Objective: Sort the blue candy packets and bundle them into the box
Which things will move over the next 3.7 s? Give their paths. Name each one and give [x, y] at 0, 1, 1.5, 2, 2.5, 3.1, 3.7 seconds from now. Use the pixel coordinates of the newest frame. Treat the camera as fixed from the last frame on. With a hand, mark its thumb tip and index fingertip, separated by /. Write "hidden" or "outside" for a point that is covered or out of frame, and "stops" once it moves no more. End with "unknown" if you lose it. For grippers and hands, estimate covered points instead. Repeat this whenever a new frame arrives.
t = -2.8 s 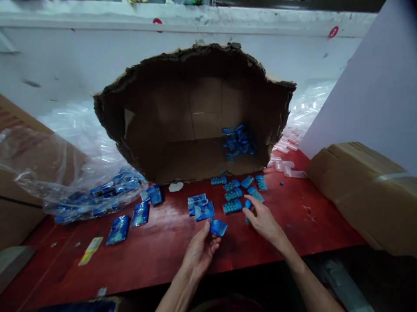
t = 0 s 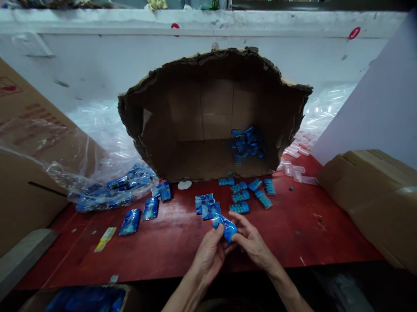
right hand: [232, 236]/[230, 214] [234, 230]/[233, 213] [234, 234]/[233, 216] [234, 232]/[231, 218] [231, 236]/[229, 218] [232, 240]/[230, 219] [227, 241]/[223, 228]

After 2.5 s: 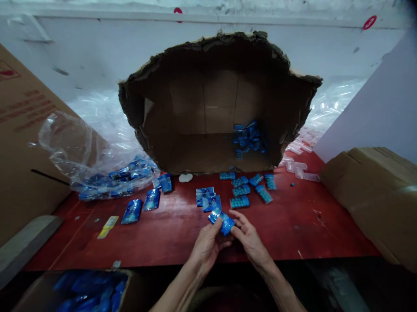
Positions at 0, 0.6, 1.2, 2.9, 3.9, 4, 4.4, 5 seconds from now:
blue candy packet: [222, 222] [223, 221] [220, 222] [125, 243] [58, 246] [55, 246] [50, 245] [59, 233]
blue candy packet: [132, 211] [132, 211] [132, 211] [132, 211] [85, 226] [83, 226] [77, 228] [81, 218]
blue candy packet: [152, 199] [152, 199] [152, 199] [148, 199] [114, 217] stops
crumpled blue candy packet: [164, 183] [164, 183] [164, 183] [164, 183] [154, 188] [155, 191] [161, 197] [182, 162]
left hand: [222, 219]/[228, 223] [224, 221]/[230, 223] [223, 224]/[224, 221] [166, 208]/[166, 196] [116, 230]/[116, 221] [115, 230]/[115, 221] [121, 228]/[119, 220] [119, 229]/[115, 222]
right hand: [231, 228]/[230, 211] [231, 232]/[230, 212] [227, 233]/[223, 221] [200, 228]/[199, 226] [159, 187]/[153, 181] [159, 191]/[155, 183] [161, 202]/[163, 194] [180, 159]/[181, 156]

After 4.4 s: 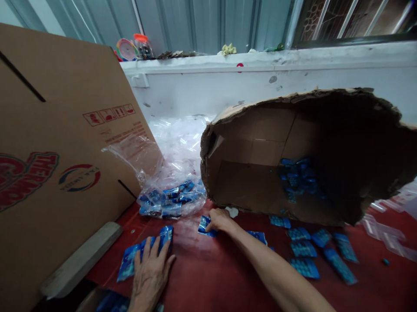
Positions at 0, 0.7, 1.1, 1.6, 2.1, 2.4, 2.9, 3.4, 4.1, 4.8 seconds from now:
blue candy packet: [128, 263] [133, 258] [139, 261] stops
blue candy packet: [147, 248] [154, 242] [170, 256] stops
crumpled blue candy packet: [207, 226] [229, 191] [233, 191] stops
blue candy packet: [265, 255] [265, 255] [262, 253] [268, 259] [274, 266] [287, 277] [284, 260] [282, 266] [285, 271] [278, 272]
clear case of blue candies: [305, 269] [305, 269] [305, 269] [305, 269] [305, 269] [305, 269] [305, 269] [307, 267] [342, 285] [311, 278]
left hand: [170, 254]/[168, 242] [168, 254]/[165, 244] [223, 256]/[221, 238] [267, 259]/[255, 243] [291, 271]/[284, 271] [292, 276]/[288, 274] [293, 259]/[291, 268] [280, 260]/[278, 269] [286, 265]/[286, 281] [277, 269]/[279, 279]
right hand: [207, 233]/[209, 223] [228, 188]/[229, 184] [261, 238]/[257, 233] [284, 263]/[277, 263] [298, 276]/[289, 279] [299, 280]/[292, 271] [294, 258]/[288, 266] [320, 285]/[304, 263] [297, 266]/[293, 249] [319, 293]/[304, 269]

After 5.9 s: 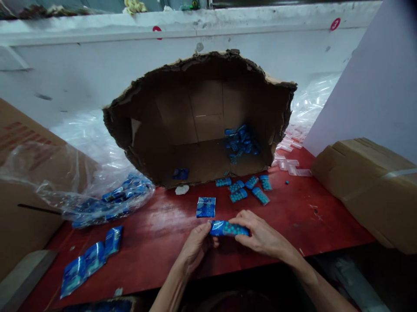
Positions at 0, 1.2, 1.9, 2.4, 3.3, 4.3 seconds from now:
blue candy packet: [218, 228] [213, 225] [219, 229] [221, 231] [133, 225] [133, 225]
blue candy packet: hidden hidden hidden hidden [205, 207] [216, 216]
clear case of blue candies: [237, 230] [226, 231] [227, 237] hidden hidden hidden
left hand: [212, 224]/[216, 228] [211, 223]/[216, 222] [222, 231]/[229, 230] [224, 235]/[232, 230] [189, 226]/[192, 224] [218, 213]/[218, 218]
right hand: [238, 236]/[228, 225] [229, 236]/[226, 217] [229, 249]/[223, 212] [230, 254]/[220, 216] [212, 203]/[211, 208] [220, 213]/[224, 220]

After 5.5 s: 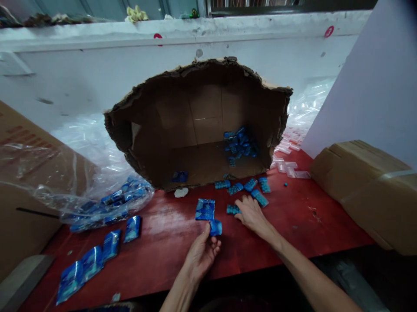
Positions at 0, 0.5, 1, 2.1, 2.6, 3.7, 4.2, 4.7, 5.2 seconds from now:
clear case of blue candies: [233, 209] [231, 226] [232, 226] [230, 231] [225, 233] [228, 235] hidden hidden hidden
left hand: [211, 224]/[212, 234] [209, 224]/[211, 231] [211, 222]/[213, 230] [217, 227]/[221, 226] [214, 222]/[219, 223] [223, 229]/[229, 226] [221, 230]/[226, 227] [225, 235]/[229, 230] [221, 232]/[225, 227]
right hand: [237, 214]/[235, 209] [235, 233]/[227, 222] [235, 232]/[229, 221] [228, 235]/[223, 225] [229, 232]/[225, 218] [230, 237]/[224, 214] [229, 239]/[223, 215] [230, 246]/[223, 218] [229, 244]/[224, 216]

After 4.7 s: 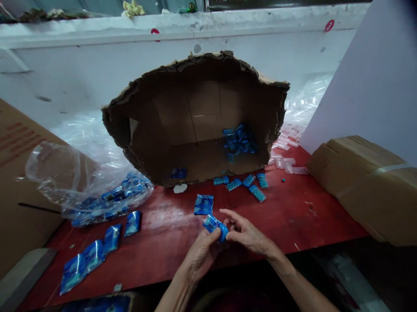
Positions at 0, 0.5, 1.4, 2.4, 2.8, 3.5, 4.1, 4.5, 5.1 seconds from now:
blue candy packet: [215, 227] [212, 226] [214, 225] [216, 230] [216, 231] [164, 227] [136, 223] stops
flat blue candy wrapper: hidden hidden hidden hidden hidden [203, 207] [205, 214] [206, 216] [214, 217]
left hand: [221, 228]/[226, 223] [218, 225]/[222, 220] [219, 224]/[225, 223] [220, 228]/[225, 225] [220, 232]/[225, 230] [164, 229]/[174, 225] [200, 218]/[199, 221] [206, 217]/[208, 218] [218, 214]/[220, 216]
right hand: [227, 238]/[220, 212] [226, 236]/[221, 210] [224, 239]/[221, 211] [226, 240]/[223, 212] [228, 241]/[224, 214] [212, 216]/[208, 210] [209, 208]/[208, 211] [210, 218]/[209, 211] [219, 207]/[223, 218]

